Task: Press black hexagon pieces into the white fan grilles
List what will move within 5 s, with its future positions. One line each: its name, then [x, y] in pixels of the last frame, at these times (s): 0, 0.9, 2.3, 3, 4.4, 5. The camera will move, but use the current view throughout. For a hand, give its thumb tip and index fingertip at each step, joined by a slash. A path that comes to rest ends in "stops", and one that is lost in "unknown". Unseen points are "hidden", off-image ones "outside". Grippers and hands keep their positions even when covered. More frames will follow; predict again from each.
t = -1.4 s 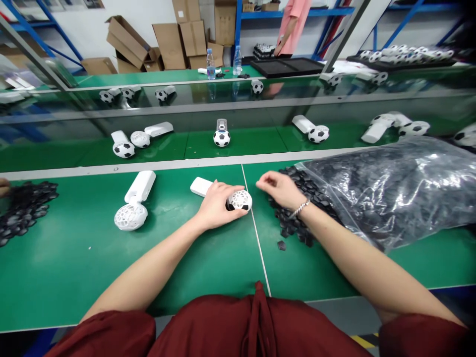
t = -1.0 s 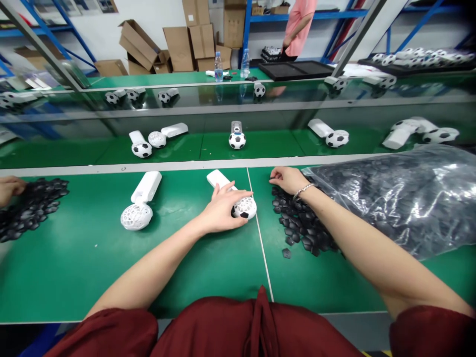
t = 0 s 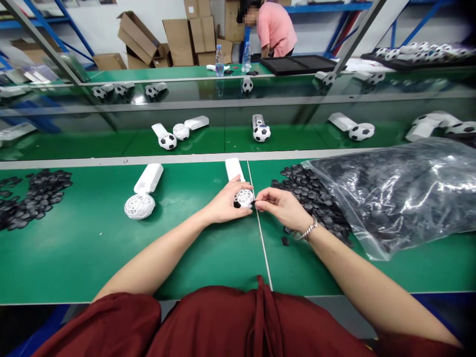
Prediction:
left hand: [250, 212]/[253, 190] [246, 208]/[253, 194] [229, 209]/[242, 190] [231, 209]/[242, 190] [240, 211]/[242, 190] [240, 204]/[242, 191]
right hand: [255, 204]/[257, 204] [274, 180]/[277, 181] [250, 199]/[245, 200] [249, 200]/[247, 200] [243, 202]/[243, 203] [240, 200]/[243, 201]

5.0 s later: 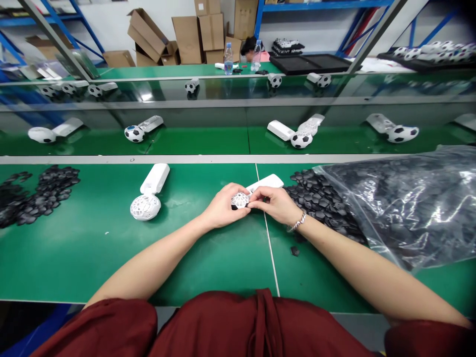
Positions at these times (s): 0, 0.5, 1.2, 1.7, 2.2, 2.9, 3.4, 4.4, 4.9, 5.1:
white handheld fan: [252, 193] [247, 130] [330, 133] stops
white handheld fan: [310, 126] [333, 115] [312, 132] [253, 201] [254, 207] [251, 204] [254, 195] [255, 190] [248, 196] [247, 194]
left hand: [249, 209]/[251, 195] [238, 150]/[237, 140] [283, 167]/[287, 125] [244, 207]/[245, 178] [251, 212]/[248, 180] [257, 213]/[255, 189] [257, 213]/[254, 190] [257, 208]/[254, 189] [236, 203]/[255, 185] [234, 200]/[257, 186]
right hand: [249, 205]/[252, 205] [317, 126]/[323, 121] [311, 153]/[307, 132] [284, 191]/[283, 191] [272, 202]/[270, 203] [257, 208]/[261, 208] [257, 207]/[261, 199] [257, 202]/[263, 201] [278, 188]/[278, 187] [272, 195]/[272, 196]

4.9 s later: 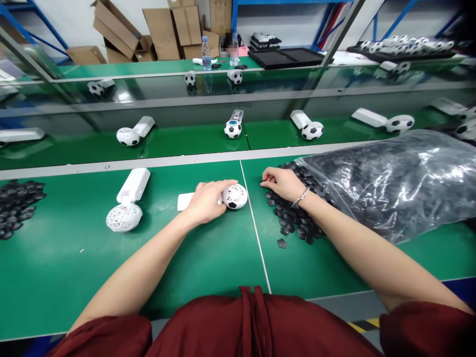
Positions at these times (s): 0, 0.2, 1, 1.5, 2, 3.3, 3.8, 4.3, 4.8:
white handheld fan: [225, 198] [225, 196] [224, 194] [227, 194] [228, 192] [230, 188] [235, 192] stops
left hand: [221, 204]/[238, 184] [219, 201]/[240, 185] [243, 206]/[239, 184] [241, 213]/[243, 188] [239, 215]/[244, 189] [242, 212]/[243, 193] [239, 215]/[245, 195] [230, 214]/[237, 190] [235, 215]/[237, 192]
right hand: [262, 184]/[262, 183] [256, 192]/[256, 192] [243, 203]/[248, 201] [273, 179]/[276, 179] [273, 176]/[274, 175] [239, 206]/[246, 205] [269, 194]/[269, 193] [257, 200]/[251, 199] [241, 204]/[240, 204]

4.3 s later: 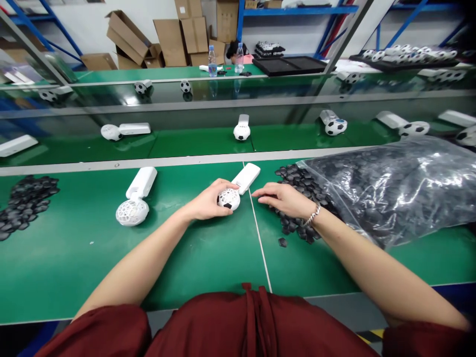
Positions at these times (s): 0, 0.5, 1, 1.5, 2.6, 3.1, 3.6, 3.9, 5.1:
white handheld fan: [237, 189] [235, 190] [236, 187] [236, 183] [304, 137] stops
white handheld fan: [242, 128] [242, 128] [242, 128] [242, 128] [254, 148] [252, 167] [250, 193] [247, 217] [239, 206]
white handheld fan: [123, 131] [123, 131] [123, 131] [123, 131] [123, 131] [188, 124] [129, 152] [101, 196] [98, 206]
left hand: [232, 212]/[239, 190] [237, 213]/[240, 192] [238, 206]/[240, 192] [238, 205]/[241, 193] [243, 177]/[246, 140] [196, 138]/[189, 116] [130, 167]/[124, 156] [120, 206]/[105, 190] [241, 214]/[241, 187]
right hand: [259, 200]/[253, 199] [243, 202]/[242, 203] [239, 203]/[240, 201] [237, 200]/[243, 197] [261, 173]/[258, 143] unknown

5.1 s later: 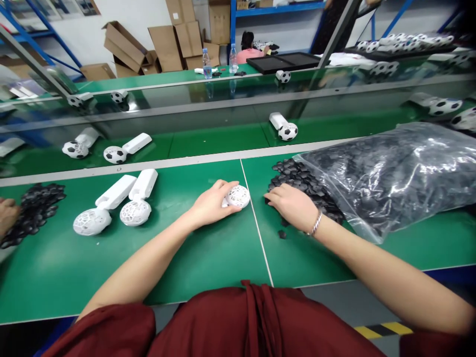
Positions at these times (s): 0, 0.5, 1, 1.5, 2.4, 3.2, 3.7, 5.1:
white handheld fan: [234, 198] [233, 201] [232, 201] [234, 197] [227, 193] [225, 192] [228, 192] [229, 189]
black hexagon piece: hidden hidden hidden hidden hidden hidden [266, 190] [248, 199]
left hand: [239, 209]/[238, 184] [238, 212]/[238, 183] [246, 212]/[238, 184] [242, 209]/[239, 186] [221, 196]/[242, 184] [244, 208]/[239, 184] [242, 213]/[243, 187] [234, 213]/[244, 195]
right hand: [269, 203]/[267, 201] [260, 197]/[257, 196] [246, 208]/[239, 209] [244, 206]/[242, 189] [260, 195]/[260, 195] [244, 203]/[247, 203] [268, 190]/[268, 189] [250, 201]/[246, 200]

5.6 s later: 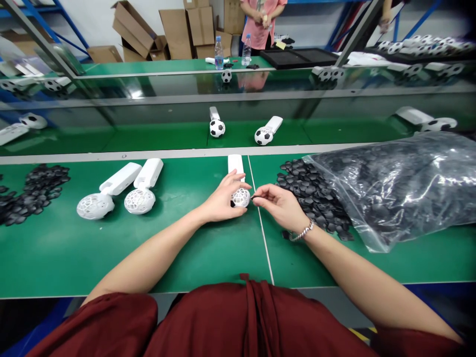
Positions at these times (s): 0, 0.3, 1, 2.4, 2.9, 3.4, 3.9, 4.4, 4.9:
white handheld fan: [238, 184] [238, 184] [240, 181] [242, 183] [240, 184] [218, 129] [207, 122] stops
white handheld fan: [144, 187] [144, 187] [144, 187] [144, 187] [144, 187] [144, 187] [144, 187] [210, 189] [240, 197]
left hand: [244, 210]/[251, 190] [244, 209]/[250, 190] [245, 207]/[252, 193] [244, 204]/[241, 183] [241, 201]/[241, 184] [219, 144]/[210, 126] [156, 224]/[159, 195] [222, 206]/[226, 180] [250, 208]/[242, 177]
right hand: [253, 199]/[255, 197] [253, 201]/[252, 200] [248, 198]/[253, 198] [245, 196]/[243, 198] [240, 196]/[244, 193] [278, 176]/[279, 171] [282, 193]/[279, 190] [284, 192]/[282, 191] [265, 196]/[260, 192]

